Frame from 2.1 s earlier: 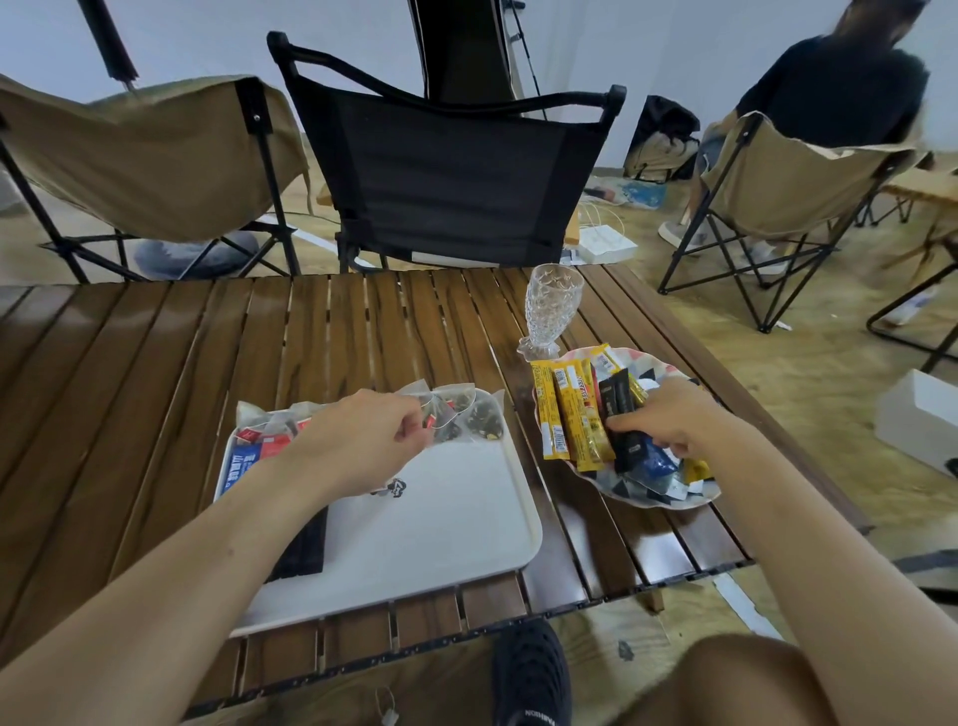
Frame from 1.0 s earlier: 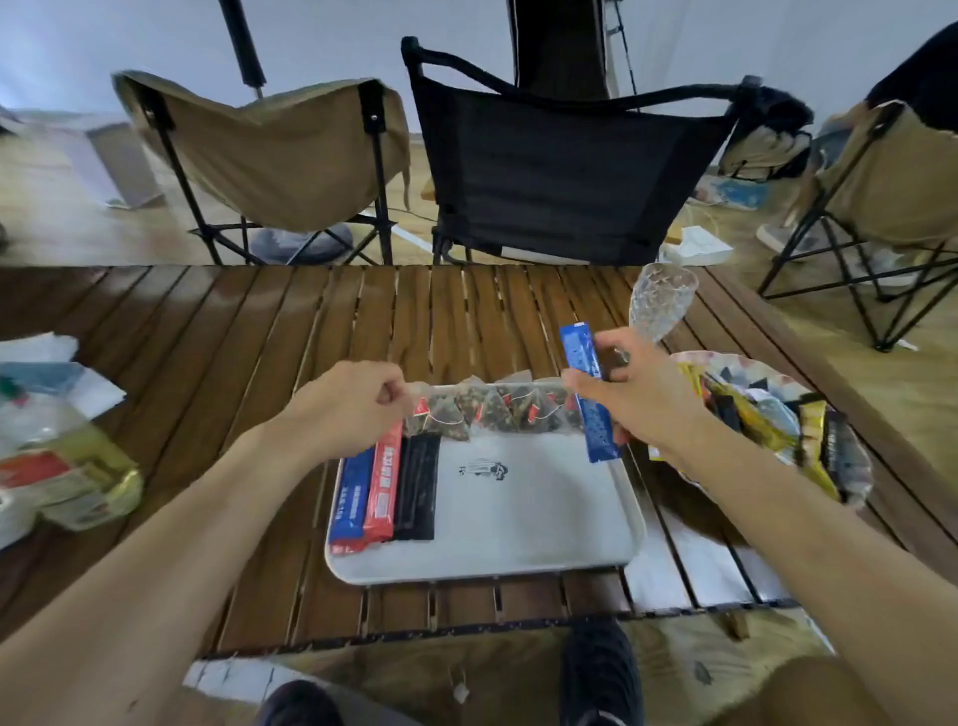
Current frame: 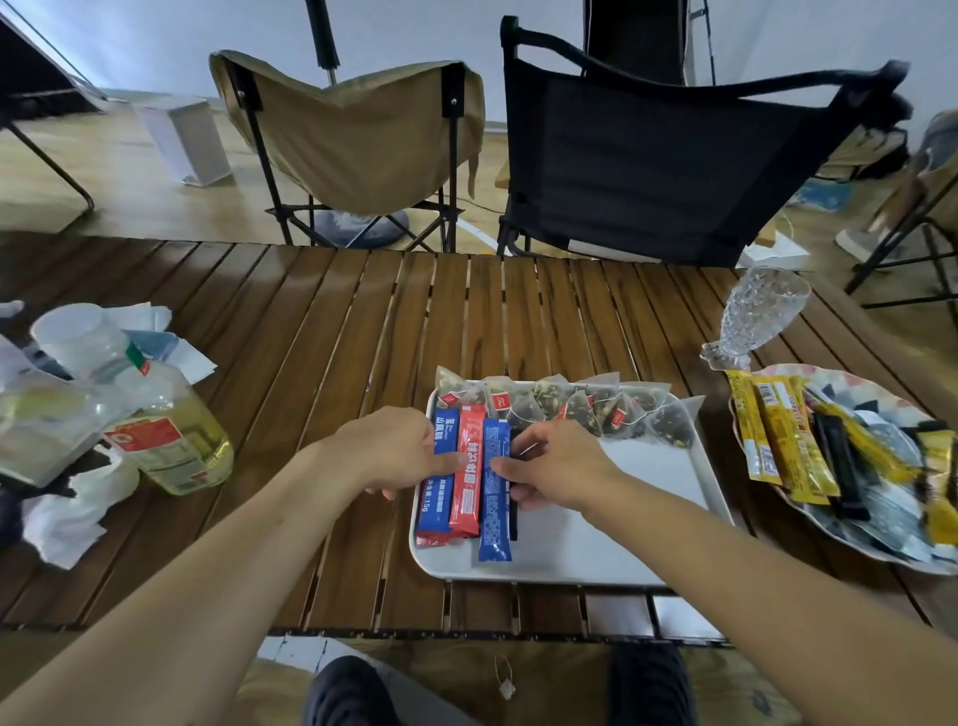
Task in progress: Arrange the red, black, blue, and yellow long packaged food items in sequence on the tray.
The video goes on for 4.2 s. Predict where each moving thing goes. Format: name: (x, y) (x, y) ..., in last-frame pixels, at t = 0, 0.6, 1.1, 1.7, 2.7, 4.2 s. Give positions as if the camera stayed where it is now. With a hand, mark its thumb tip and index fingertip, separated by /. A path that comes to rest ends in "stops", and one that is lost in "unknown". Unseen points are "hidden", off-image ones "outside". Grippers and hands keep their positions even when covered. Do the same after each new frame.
black stick packet: (840, 464) (840, 464) (840, 464) (844, 461) (841, 401) (547, 508)
left hand: (472, 459)/(437, 461) (470, 460)/(437, 456) (505, 423)/(473, 432) (647, 419)/(605, 437) (577, 395)/(541, 418) (474, 419)/(445, 424)
right hand: (492, 460)/(507, 453) (495, 435)/(512, 451) (616, 429)/(624, 449) (831, 440)/(852, 460) (842, 388)/(853, 390) (517, 471)/(536, 463)

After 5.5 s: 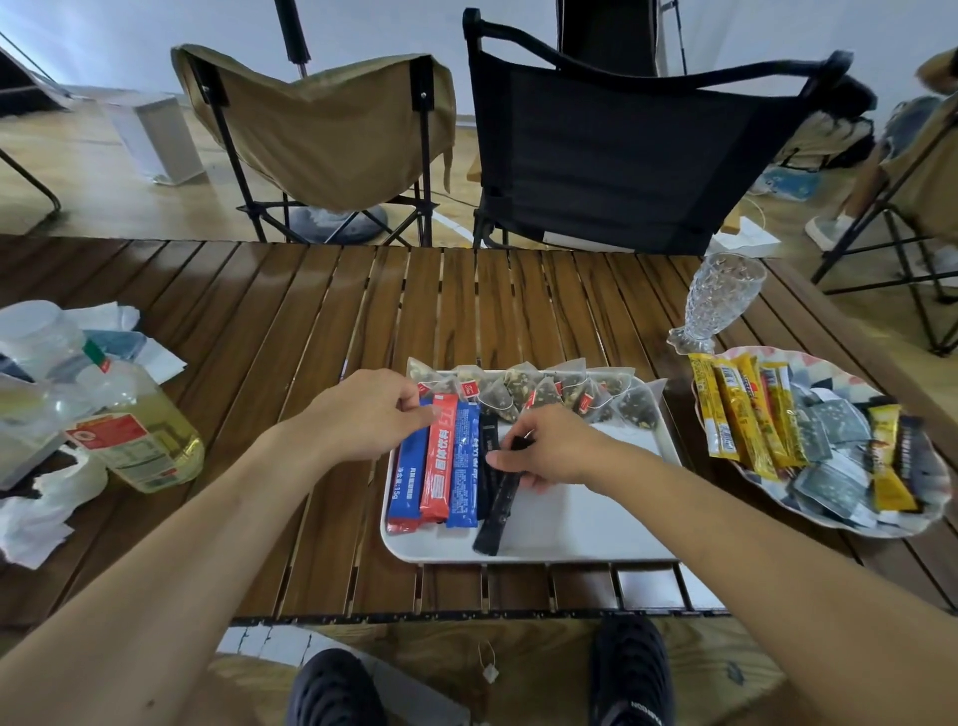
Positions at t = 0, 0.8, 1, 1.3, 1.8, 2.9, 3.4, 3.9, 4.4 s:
black stick packet: (504, 494) (533, 489) (513, 469) (509, 469) (511, 484) stops
black stick packet: (907, 449) (907, 449) (907, 449) (907, 449) (907, 449) (923, 466) (915, 457) (870, 368) (548, 469)
left hand: (443, 416)/(414, 422) (443, 426)/(414, 433) (441, 436)/(411, 444) (443, 446)/(412, 451) (451, 431)/(422, 436) (669, 415)/(628, 425) (648, 416)/(611, 428) (571, 406)/(536, 421) (473, 420)/(446, 431)
right hand: (490, 454)/(506, 451) (538, 483)/(561, 479) (519, 460)/(546, 480) (510, 468)/(529, 471) (518, 451)/(537, 460) (884, 446)/(899, 458) (883, 452)/(916, 474) (851, 356)/(858, 370) (548, 454)/(557, 472)

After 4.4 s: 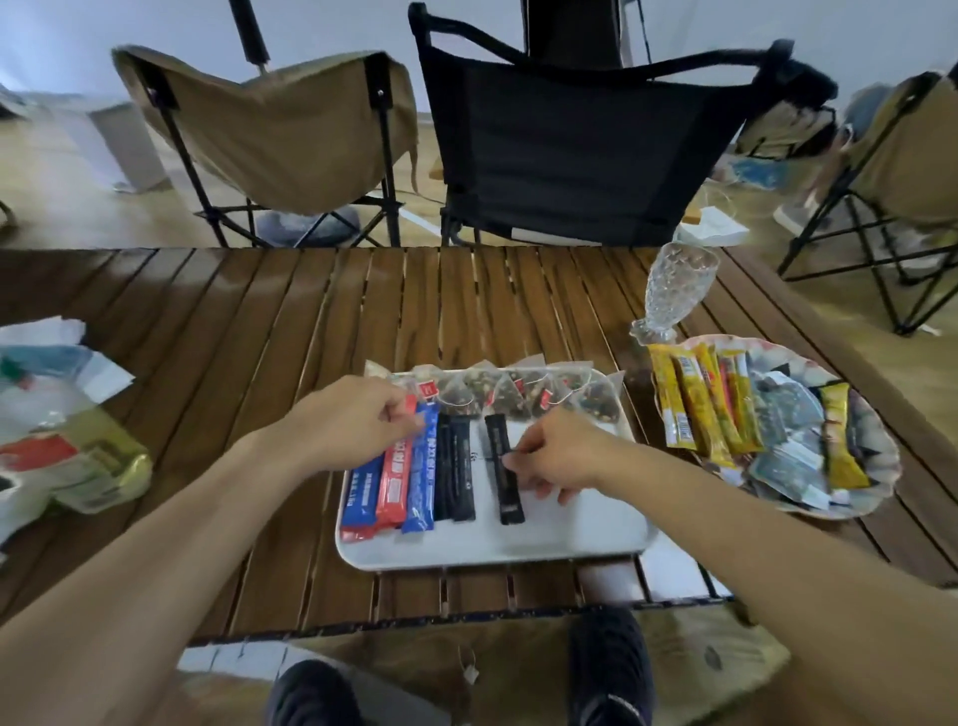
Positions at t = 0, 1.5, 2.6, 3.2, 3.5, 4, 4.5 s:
black stick packet: (503, 469) (479, 487) stops
black stick packet: hidden hidden (834, 411) (865, 408) (839, 381) (742, 339) (485, 444)
left hand: (429, 423)/(401, 434) (533, 402)/(500, 420) (595, 409)/(562, 429) (581, 404)/(551, 422) (557, 402)/(525, 420) (465, 388)/(436, 407) (438, 388)/(432, 383)
right hand: (508, 453)/(518, 470) (679, 382)/(691, 410) (837, 432)/(839, 438) (850, 411)/(867, 441) (835, 396)/(830, 420) (682, 358)/(674, 361) (482, 455)/(502, 467)

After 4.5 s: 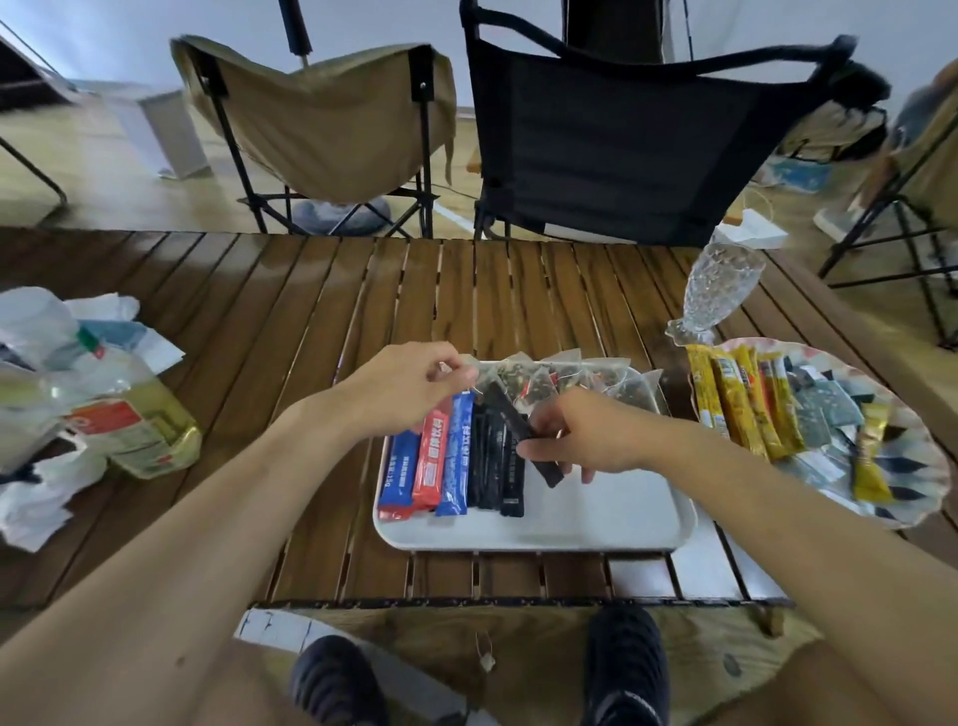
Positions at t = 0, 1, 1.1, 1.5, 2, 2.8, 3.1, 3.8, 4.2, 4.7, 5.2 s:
black stick packet: (522, 434) (507, 452) (497, 450) (491, 448) (489, 460) stops
yellow Nescafe stick packet: hidden hidden hidden hidden hidden (776, 388) (786, 375) (582, 388) (581, 472) (526, 467) (510, 471)
left hand: (479, 376)/(471, 372) (448, 442)/(410, 441) (455, 459)/(411, 452) (459, 465)/(420, 451) (497, 413)/(457, 420) (575, 410)/(531, 416) (535, 401)/(493, 413) (449, 402)/(416, 409) (446, 430)/(409, 437) (450, 447)/(414, 449) (449, 444)/(416, 444)
right hand: (517, 445)/(537, 458) (497, 440)/(524, 471) (488, 442)/(517, 475) (482, 440)/(513, 463) (566, 404)/(591, 424) (741, 401)/(781, 413) (782, 377)/(804, 402) (589, 382)/(600, 414) (558, 455)/(580, 473) (517, 451)/(532, 462) (510, 447)/(525, 457)

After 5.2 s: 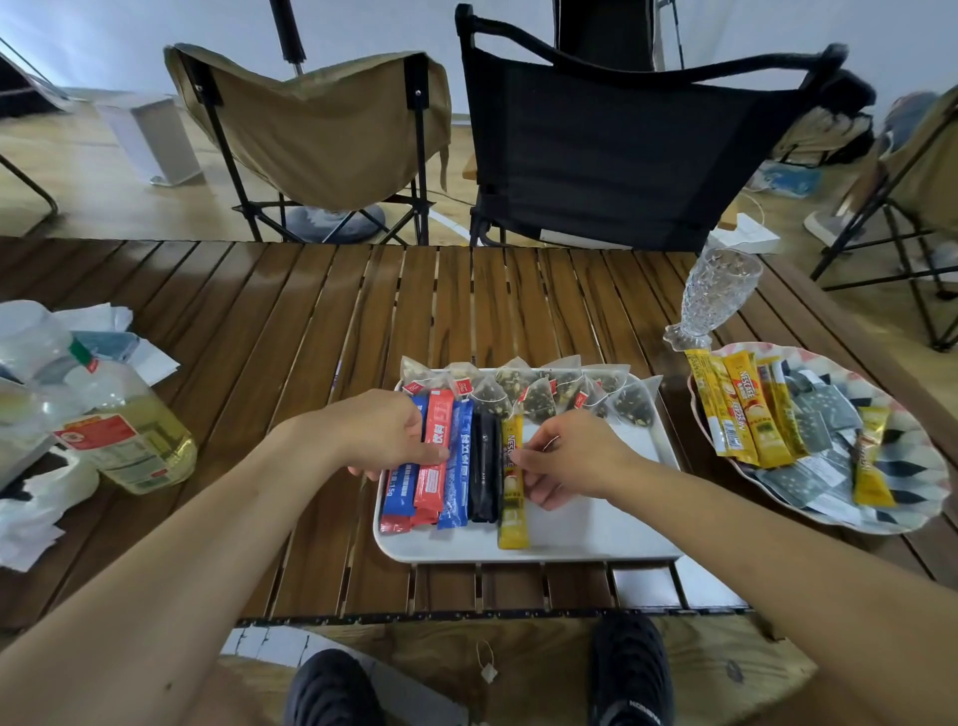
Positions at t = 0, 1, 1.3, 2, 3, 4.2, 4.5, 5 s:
yellow Nescafe stick packet: (512, 481) (518, 502) stops
yellow Nescafe stick packet: (757, 409) (757, 409) (757, 393) (757, 359) (530, 480) (520, 483) stops
left hand: (450, 454)/(417, 454) (478, 420)/(440, 430) (546, 405)/(505, 420) (541, 404)/(499, 421) (463, 420)/(435, 426) (472, 424)/(443, 430) (506, 415)/(474, 427) (547, 408)/(514, 424)
right hand: (511, 456)/(526, 465) (559, 423)/(574, 442) (690, 385)/(701, 388) (756, 355)/(773, 356) (529, 459)/(547, 472) (564, 438)/(579, 458) (691, 399)/(703, 420) (751, 397)/(773, 422)

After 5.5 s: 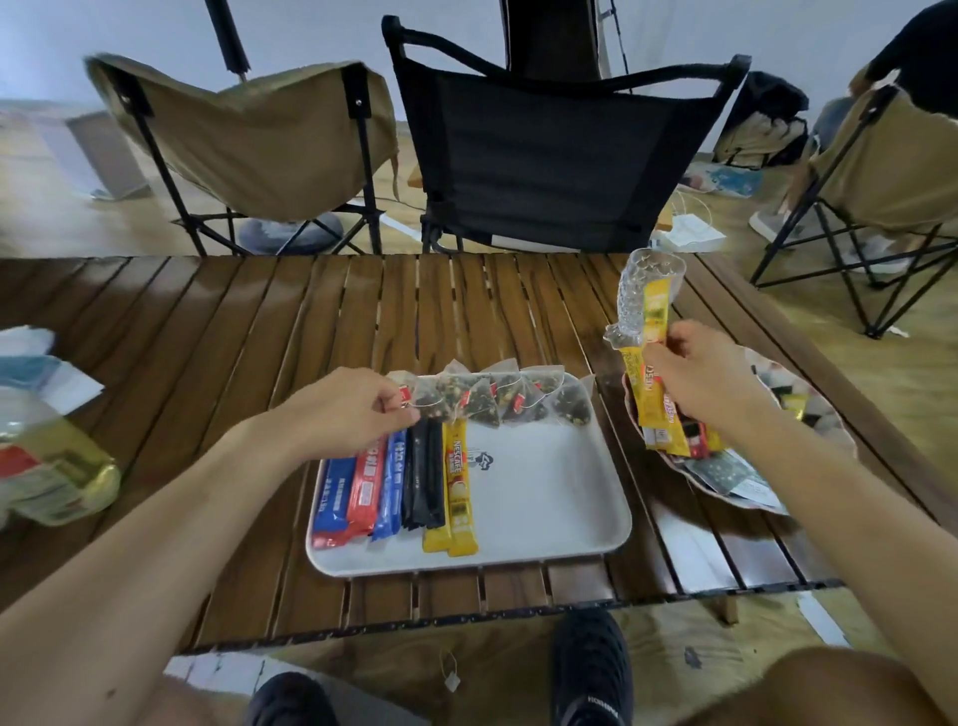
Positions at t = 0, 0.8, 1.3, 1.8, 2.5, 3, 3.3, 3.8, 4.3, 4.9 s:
yellow Nescafe stick packet: (654, 352) (480, 485) stops
yellow Nescafe stick packet: hidden (661, 404) (661, 404) (661, 404) (663, 397) (709, 404) (656, 380) (485, 480) (453, 478) (448, 477)
left hand: (422, 414)/(391, 430) (392, 425)/(369, 433) (389, 426)/(366, 432) (394, 431)/(372, 434) (466, 416)/(431, 434) (457, 416)/(422, 432) (440, 418)/(406, 433) (408, 423)/(378, 432) (398, 422)/(375, 429) (392, 428)/(372, 432)
right hand: (645, 346)/(646, 361) (471, 477)/(490, 455) (472, 456)/(504, 481) (481, 454)/(512, 477) (629, 397)/(680, 407) (677, 384)/(720, 416) (638, 358)/(669, 392) (476, 460)/(495, 475) (449, 460)/(474, 461) (447, 450)/(471, 456)

